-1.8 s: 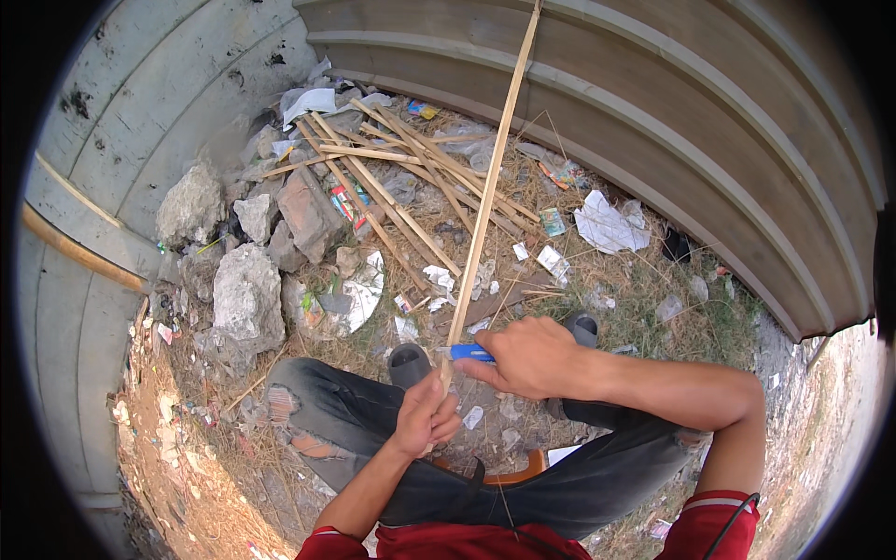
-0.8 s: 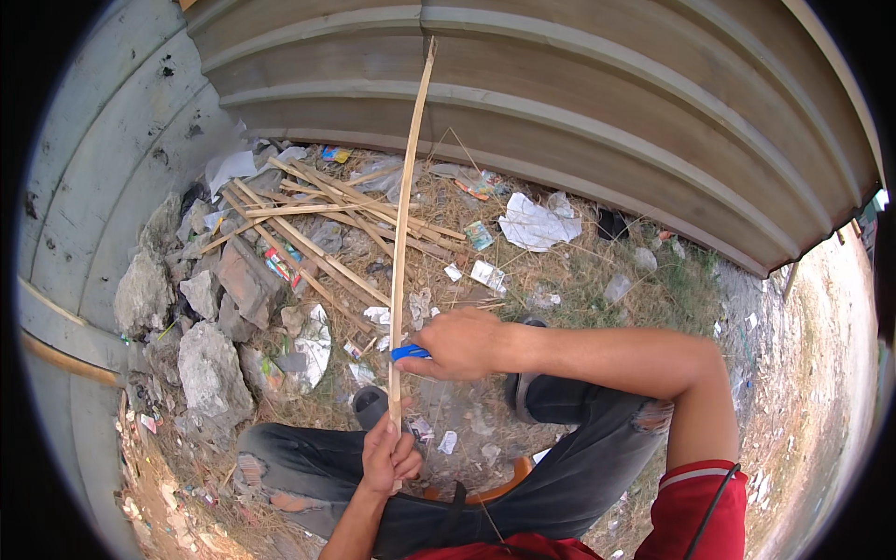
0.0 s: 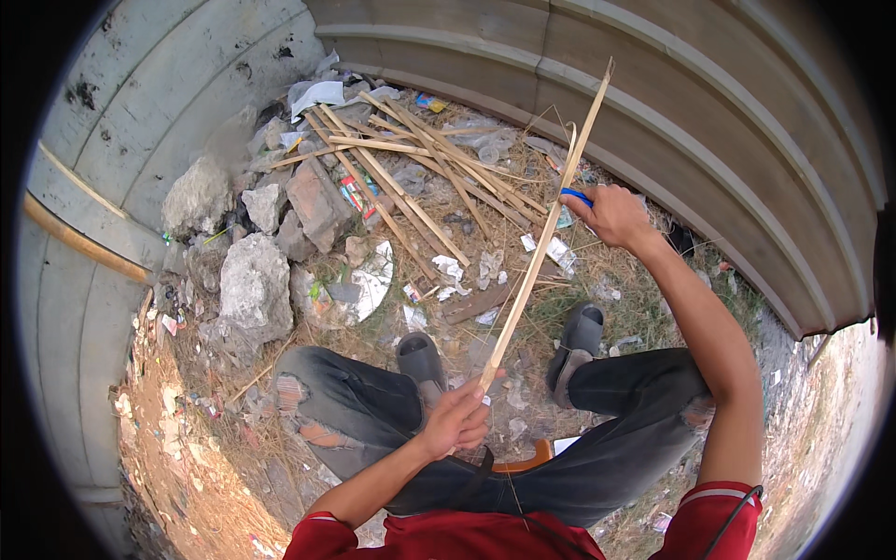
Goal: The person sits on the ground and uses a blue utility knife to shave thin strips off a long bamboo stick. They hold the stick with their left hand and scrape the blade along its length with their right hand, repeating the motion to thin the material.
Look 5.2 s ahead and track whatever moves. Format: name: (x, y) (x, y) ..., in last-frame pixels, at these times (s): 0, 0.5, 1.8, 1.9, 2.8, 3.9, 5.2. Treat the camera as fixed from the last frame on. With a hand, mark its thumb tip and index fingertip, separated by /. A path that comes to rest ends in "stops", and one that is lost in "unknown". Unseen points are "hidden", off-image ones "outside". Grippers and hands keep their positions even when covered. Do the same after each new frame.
long flat bamboo stick: (543, 245) (584, 272) (543, 233) (554, 228) (539, 231) (463, 215) (494, 207)
blue utility knife: (577, 197) (642, 184) (587, 199) (600, 196) (593, 182) (481, 304) (525, 286)
left hand: (478, 391)/(500, 374) (488, 415)/(512, 398) (475, 395)/(498, 366) (484, 388)/(503, 357) (503, 361)/(508, 334) (468, 333)/(451, 300) (497, 337)/(477, 299)
right hand: (564, 198)/(592, 215) (630, 184)/(649, 200) (574, 183)/(566, 199) (586, 166)/(573, 186) (548, 200)/(560, 195) (481, 317)/(507, 305) (521, 298)/(544, 296)

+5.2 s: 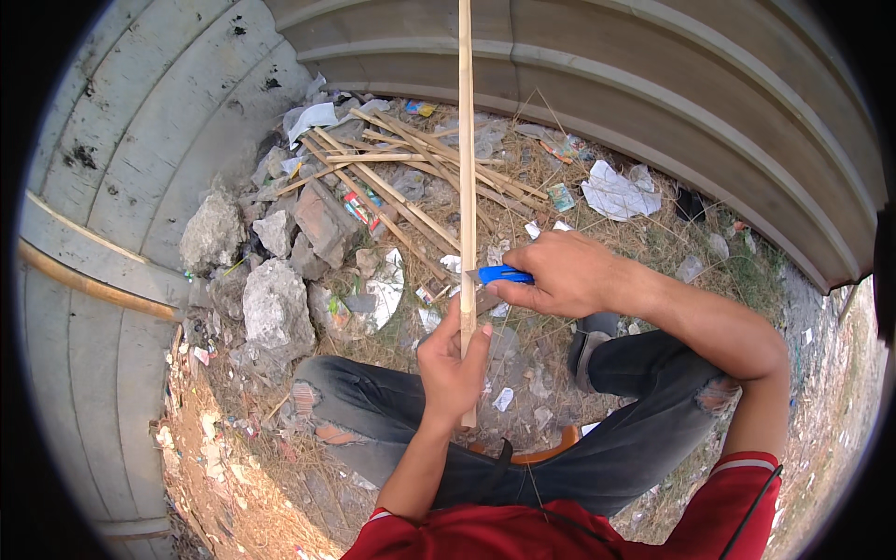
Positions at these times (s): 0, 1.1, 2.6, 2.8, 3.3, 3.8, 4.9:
long flat bamboo stick: (468, 203) (566, 341) (518, 250) (491, 234) (555, 308) (518, 303) (515, 311)
blue utility knife: (504, 276) (698, 135) (550, 201) (516, 229) (639, 149) (605, 133) (625, 120)
left hand: (487, 329)/(467, 295) (445, 515)/(448, 492) (488, 409)/(497, 374) (471, 400)/(481, 365) (451, 494)/(466, 470) (432, 508)/(440, 486) (406, 509)/(410, 499)
right hand: (499, 288)/(528, 283) (688, 133)/(701, 153) (536, 209)/(565, 222) (506, 239)/(537, 242) (631, 149)/(646, 162) (598, 138)/(619, 143) (592, 132)/(617, 128)

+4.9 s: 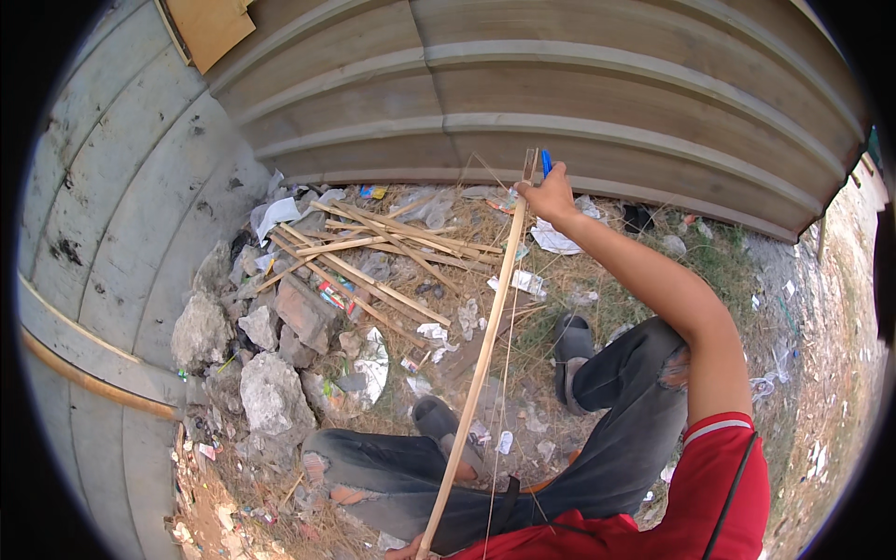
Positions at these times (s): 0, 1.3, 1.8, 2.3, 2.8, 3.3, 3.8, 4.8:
long flat bamboo stick: (484, 357) (454, 342) (420, 324) (373, 324) (424, 321) (433, 365) (427, 358) (429, 358)
blue utility knife: (546, 164) (484, 201) (479, 183) (571, 160) (467, 241) (555, 172) (462, 279) (461, 296)
left hand: (434, 557)/(435, 548) (450, 309)/(454, 308) (424, 284)/(433, 286) (369, 300)/(382, 288) (429, 328)/(431, 296) (443, 369)/(440, 344) (436, 345)/(440, 319) (435, 344)/(425, 325)
right hand: (519, 184)/(541, 173) (464, 213)/(476, 231) (457, 188)/(463, 204) (550, 166)/(560, 178) (454, 251)/(482, 256) (544, 171)/(563, 185) (450, 290)/(486, 289) (452, 301)/(478, 294)

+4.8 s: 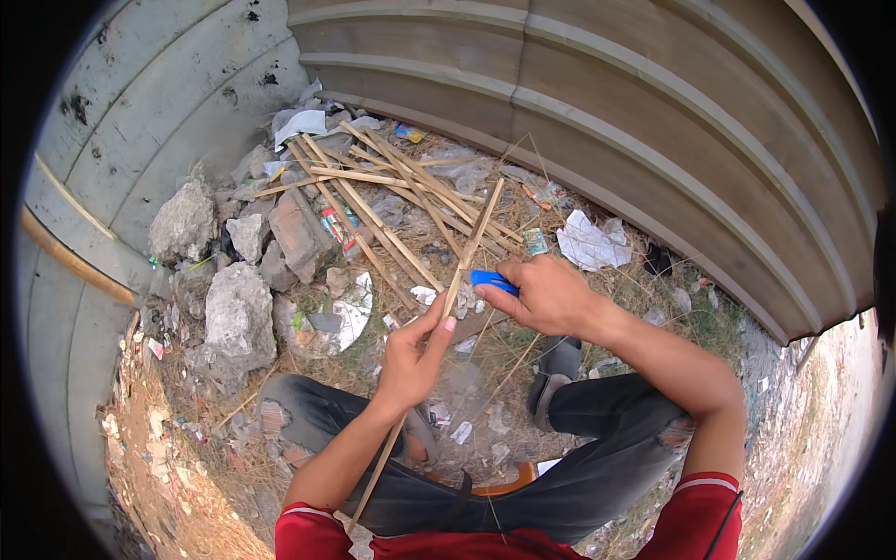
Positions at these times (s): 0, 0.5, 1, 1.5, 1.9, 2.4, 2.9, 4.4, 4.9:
long flat bamboo stick: (435, 336) (444, 365) (426, 343) (437, 359) (444, 363) (473, 356) (461, 354) (452, 367) (448, 368)
blue utility knife: (494, 283) (538, 195) (549, 241) (494, 277) (601, 221) (594, 234) (577, 233) (528, 274) (537, 290)
left hand: (448, 324)/(441, 299) (460, 360)/(459, 339) (437, 341)/(439, 311) (455, 353)/(448, 328) (448, 369)/(463, 345) (472, 353)/(499, 347) (465, 350)/(480, 342) (473, 366)/(462, 336) (465, 365)/(454, 331)
right hand: (486, 286)/(510, 286) (516, 228)/(541, 234) (536, 246)/(558, 263) (488, 284)/(518, 282) (591, 212)/(606, 236) (548, 240)/(554, 223) (536, 247)/(547, 249) (527, 270)/(555, 277) (525, 295)/(552, 308)

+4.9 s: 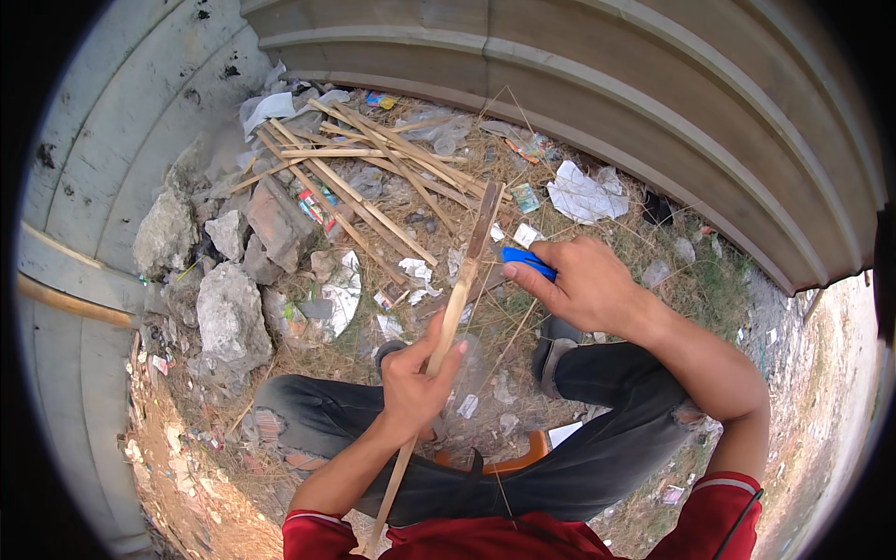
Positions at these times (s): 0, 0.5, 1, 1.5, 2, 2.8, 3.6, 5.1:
long flat bamboo stick: (438, 354) (450, 369) (444, 348) (526, 323) (492, 278) (596, 221) (462, 216) (544, 257)
blue utility knife: (528, 262) (600, 166) (502, 241) (650, 145) (548, 192) (693, 149) (470, 347) (620, 151)
left hand: (456, 350)/(441, 313) (471, 369)/(462, 334) (460, 342)/(448, 304) (491, 420)/(490, 400) (486, 386)/(493, 355) (478, 386)/(479, 362) (443, 363)/(452, 321) (465, 405)/(482, 370)
right hand: (513, 270)/(546, 280) (592, 170)/(606, 201) (467, 266)/(492, 282) (615, 131)/(606, 143) (515, 219)/(529, 231) (665, 131)/(650, 134) (464, 366)/(490, 341) (606, 153)/(620, 179)

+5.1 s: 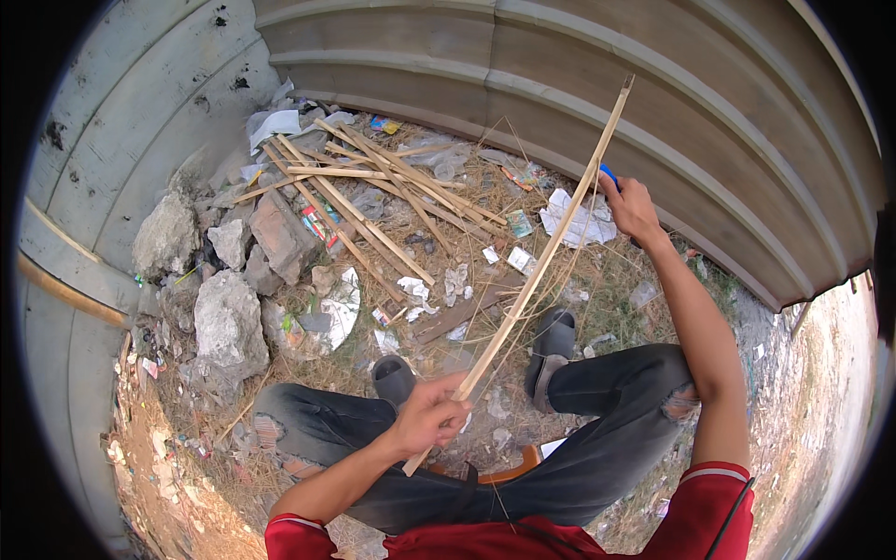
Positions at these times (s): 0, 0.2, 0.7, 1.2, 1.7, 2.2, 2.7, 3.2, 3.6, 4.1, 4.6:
long flat bamboo stick: (540, 269) (541, 297) (561, 331) (446, 232) (560, 270) (566, 280) (355, 215) (455, 230) (418, 236) (405, 246) (413, 257)
blue utility knife: (609, 176) (630, 188) (663, 202) (534, 247) (670, 164) (734, 202) (618, 182) (500, 265) (441, 445) outside (574, 525)
left hand: (467, 406)/(483, 374) (450, 435)/(468, 408) (398, 506)/(417, 484) (408, 367)/(409, 343) (437, 405)/(447, 385) (408, 404)/(419, 385) (355, 349)/(378, 326) (421, 370)/(437, 348) (415, 367)/(424, 339) (412, 375)/(421, 342) (418, 377)/(426, 345)
right hand: (596, 177)/(609, 202) (626, 184)/(637, 202) (649, 196)/(662, 217) (522, 252)/(538, 248) (650, 150)/(644, 165) (723, 191)/(718, 204) (603, 192)/(605, 193) (504, 289)/(520, 270) (518, 419)/(551, 400) (536, 440)/(571, 430) (602, 423)/(642, 413)

